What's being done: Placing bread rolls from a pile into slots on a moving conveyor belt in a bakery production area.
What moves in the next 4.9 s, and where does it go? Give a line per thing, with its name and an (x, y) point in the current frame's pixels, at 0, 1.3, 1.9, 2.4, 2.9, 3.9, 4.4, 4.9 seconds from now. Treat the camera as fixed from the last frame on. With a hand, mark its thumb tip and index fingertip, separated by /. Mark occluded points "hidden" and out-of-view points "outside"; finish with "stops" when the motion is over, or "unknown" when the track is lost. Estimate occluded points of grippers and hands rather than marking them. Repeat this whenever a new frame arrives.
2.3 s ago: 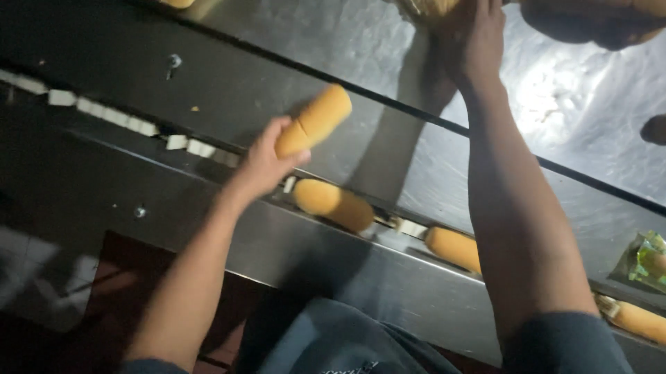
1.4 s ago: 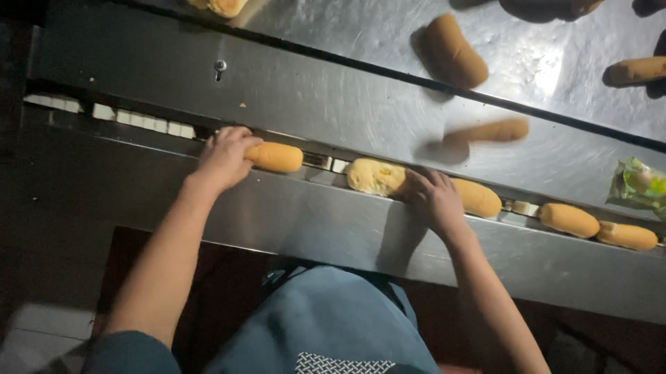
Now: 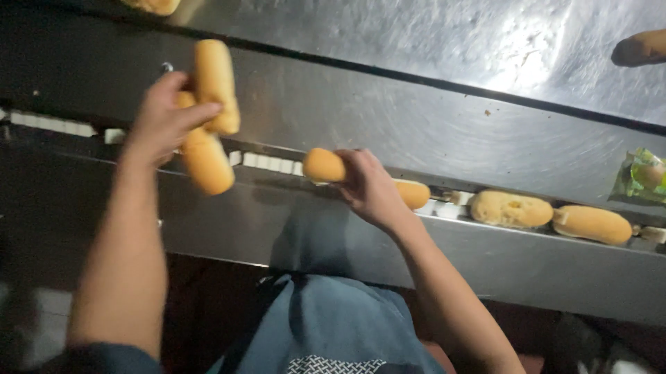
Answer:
golden bread roll: (331, 166) (534, 212) (534, 212) (534, 212) (534, 212) (534, 212) hidden hidden
golden bread roll: (215, 85) (329, 175) (656, 233) stops
golden bread roll: (205, 154) (240, 188) (314, 180) (553, 209) stops
golden bread roll: hidden hidden hidden hidden hidden (397, 211) (463, 210) (545, 227)
golden bread roll: hidden hidden hidden hidden hidden (237, 249) (453, 239) (509, 231)
left hand: (220, 108)/(208, 85) (234, 175)/(220, 156) (310, 176)/(298, 164) unknown
right hand: (333, 186)/(338, 154) (330, 195)/(335, 170) (415, 161)/(408, 141) outside outside (404, 221)/(407, 207) (464, 223)/(477, 200) (532, 209)/(548, 190)

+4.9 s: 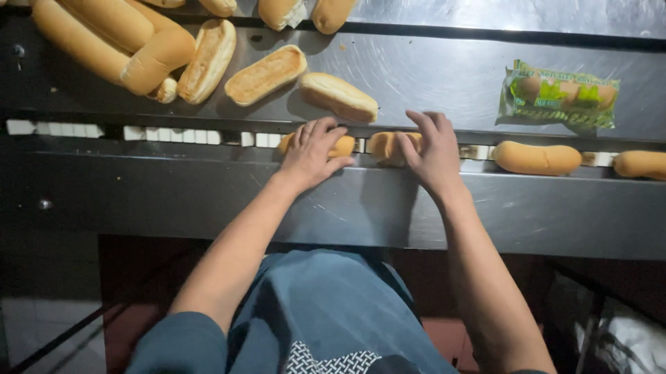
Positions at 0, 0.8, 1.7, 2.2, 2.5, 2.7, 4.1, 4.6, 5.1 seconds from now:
golden bread roll: (393, 146) (472, 161) (472, 161) hidden hidden hidden hidden hidden hidden
golden bread roll: (317, 144) (478, 151) (478, 151) (478, 151) (478, 151) hidden hidden hidden hidden
pale bread roll: (338, 97) (248, 155) (250, 120) (250, 120) (250, 120) (250, 120) hidden hidden hidden
golden bread roll: (265, 75) (137, 152) (187, 106) (187, 106) (187, 106) (187, 106) (187, 106) hidden hidden
golden bread roll: (207, 60) (207, 60) (223, 52) (83, 147) (83, 142) (147, 143) outside stops
dimpled bread roll: (333, 12) (333, 12) outside (231, 114) (208, 146) (235, 146) outside stops
small golden bread roll: (158, 59) (158, 59) (158, 59) (158, 59) (158, 59) (158, 59) (159, 153) (197, 145) (197, 145)
long golden bread roll: (78, 44) (78, 44) (78, 44) (78, 44) (78, 44) (78, 44) (19, 179) outside (46, 135)
long golden bread roll: (109, 19) (109, 19) (109, 19) (109, 19) (109, 19) (109, 19) (31, 160) (168, 129) (106, 142)
left hand: (351, 164)/(343, 133) (165, 141)/(167, 134) (243, 91)/(227, 57) (96, 151)/(99, 139) (123, 134)/(134, 121) (178, 134)/(177, 125) (77, 169)/(85, 157) (60, 134)/(87, 128) (122, 130)/(54, 128)
right hand: (400, 136)/(407, 111) (284, 164)/(288, 133) (332, 5)/outside (296, 155)/(295, 111) (287, 157)/(275, 133) (311, 153)/(300, 135) (224, 155)/(221, 125) (245, 111)/(257, 103) (216, 154)/(208, 120)

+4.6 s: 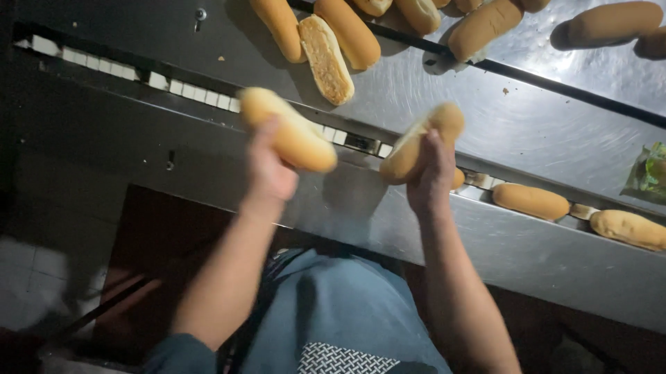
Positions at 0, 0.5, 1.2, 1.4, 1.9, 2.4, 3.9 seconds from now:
long golden bread roll: (288, 130) (266, 114) (352, 128) stops
long golden bread roll: (421, 143) (359, 141) (447, 132) (447, 132) (447, 132) (447, 132) hidden
golden bread roll: (326, 58) (326, 58) (347, 69) (357, 118) (311, 129) (383, 146) (383, 146)
golden bread roll: (279, 26) (279, 26) (284, 22) (260, 42) (216, 99) (282, 110) (282, 110)
golden bread roll: (349, 31) (349, 31) (349, 31) (349, 31) (349, 31) (349, 31) (248, 103)
golden bread roll: (485, 29) (485, 29) (485, 29) (485, 29) (485, 29) (485, 29) (356, 139)
left hand: (275, 117)/(276, 112) (273, 116)/(215, 100) (312, 38)/(294, 12) (279, 65)/(268, 46) (243, 105)/(226, 90) (356, 51)/(330, 15) (253, 121)/(261, 102)
right hand: (432, 134)/(436, 127) (362, 162)/(366, 128) (364, 101)/(367, 79) (385, 129)/(379, 126) (329, 146)/(328, 117) (445, 52)/(486, 18) (376, 142)/(375, 118)

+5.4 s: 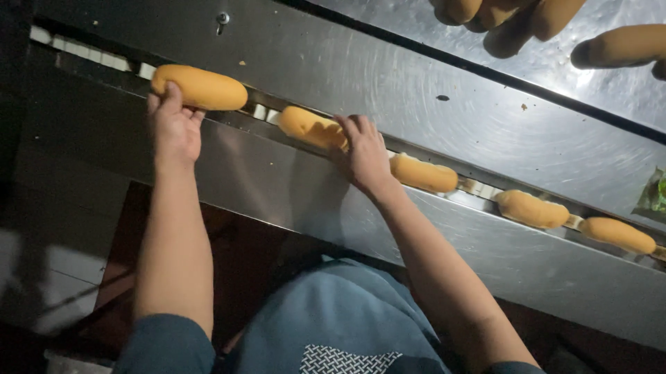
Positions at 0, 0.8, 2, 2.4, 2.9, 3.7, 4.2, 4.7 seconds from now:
golden bread roll: (312, 128) (608, 197) (608, 197) (608, 197) (608, 197) (608, 197) hidden hidden
golden bread roll: (200, 87) outside stops
torn-sided bread roll: hidden hidden (269, 106) (317, 51) (348, 60) (348, 60) (374, 63) (360, 132)
creased bread roll: hidden hidden (404, 117) (372, 123) (422, 165) outside stops
golden bread roll: hidden hidden (473, 100) (428, 91) (583, 184) outside stops
golden bread roll: hidden (643, 44) (643, 44) (643, 44) (643, 44) (643, 44) (610, 53) (428, 172)
left hand: (168, 76)/(161, 75) (447, 48)/(441, 6) (258, 125)/(250, 99) (307, 73)/(284, 41) (461, 153)/(440, 142) (393, 137)/(380, 113) (364, 79)/(358, 47) (334, 148)/(339, 118)
right hand: (330, 152)/(334, 118) (517, 85)/(546, 61) (445, 148)/(470, 113) (432, 124)/(443, 93) (485, 165)/(493, 150) (557, 169)/(571, 153) (631, 78)/(634, 65) (440, 193)/(443, 160)

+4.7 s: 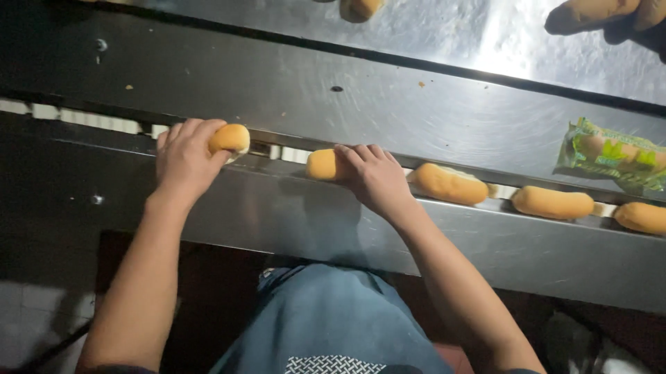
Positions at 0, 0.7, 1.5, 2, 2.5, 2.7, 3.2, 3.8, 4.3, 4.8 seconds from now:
torn-sided bread roll: (222, 139) (297, 130) (490, 198) (490, 198) (490, 198) (490, 198) (490, 198) (490, 198) hidden hidden
golden bread roll: (333, 164) (639, 214) (639, 214) (639, 214) (639, 214) (639, 214) (639, 214) hidden hidden hidden
golden bread roll: hidden outside outside (336, 143) (409, 177) (409, 177) (409, 177) (409, 177) hidden hidden
golden bread roll: hidden hidden hidden (244, 69) (313, 125) (323, 139) (315, 156) (351, 162) (554, 173) (554, 173)
golden bread roll: hidden hidden outside (284, 88) (344, 133) (364, 147) (389, 170) (624, 193) stops
left hand: (226, 156)/(222, 125) (307, 141)/(307, 111) outside (242, 82)/(214, 61) (326, 127)/(307, 97) (327, 121)/(309, 105) (297, 170)/(307, 148) (347, 164)/(354, 141) unknown
right hand: (343, 184)/(339, 150) (380, 76)/(391, 57) (355, 11)/outside (364, 169)/(347, 142) (321, 134)/(356, 101) (360, 134)/(380, 113) (380, 183)/(379, 170) (452, 161)/(452, 153) unknown

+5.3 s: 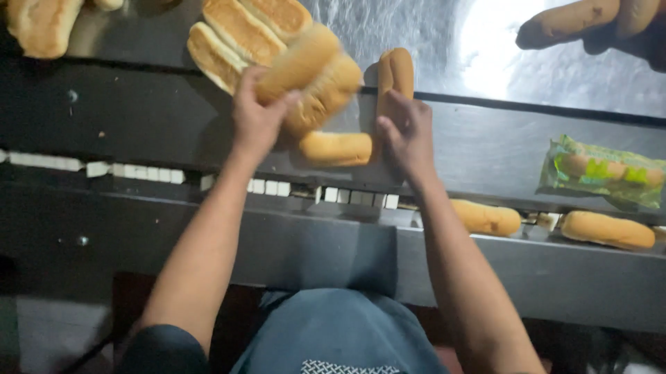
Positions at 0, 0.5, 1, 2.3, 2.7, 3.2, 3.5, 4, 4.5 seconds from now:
golden bread roll: (395, 91) (416, 218) (631, 273) (631, 273) (631, 273) hidden hidden hidden hidden
golden bread roll: (336, 149) (336, 149) (336, 149) (324, 176) (318, 236) (303, 320) stops
golden bread roll: (297, 64) (215, 241) (319, 301) (357, 350) stops
golden bread roll: (325, 93) (272, 216) (361, 325) (475, 353) (475, 353) (475, 353) (475, 353) hidden hidden
golden bread roll: (216, 59) (216, 59) (216, 59) (234, 77) (217, 173) (251, 289) (273, 257) (265, 242) (246, 217)
golden bread roll: (242, 31) (242, 31) (242, 31) (271, 63) (233, 136) (273, 263) (288, 222) (280, 209) (379, 207)
golden bread roll: (279, 12) (279, 12) (279, 12) hidden (258, 114) (288, 231) (318, 200) (377, 211) (445, 225)
left hand: (298, 91)/(270, 66) (255, 182)/(239, 154) (357, 220)/(346, 187) (266, 95)/(245, 59) (214, 170)/(219, 142) (245, 254)/(263, 235) (292, 220)/(291, 197) (254, 198)/(254, 184) (224, 185)/(222, 181)
right hand: (379, 120)/(393, 91) (437, 234)/(429, 201) (372, 236)/(382, 210) (349, 190)/(347, 155) (344, 228)/(358, 189) (287, 245)/(298, 224) (322, 207)/(339, 191) (379, 224)/(387, 193) (369, 208)/(392, 185)

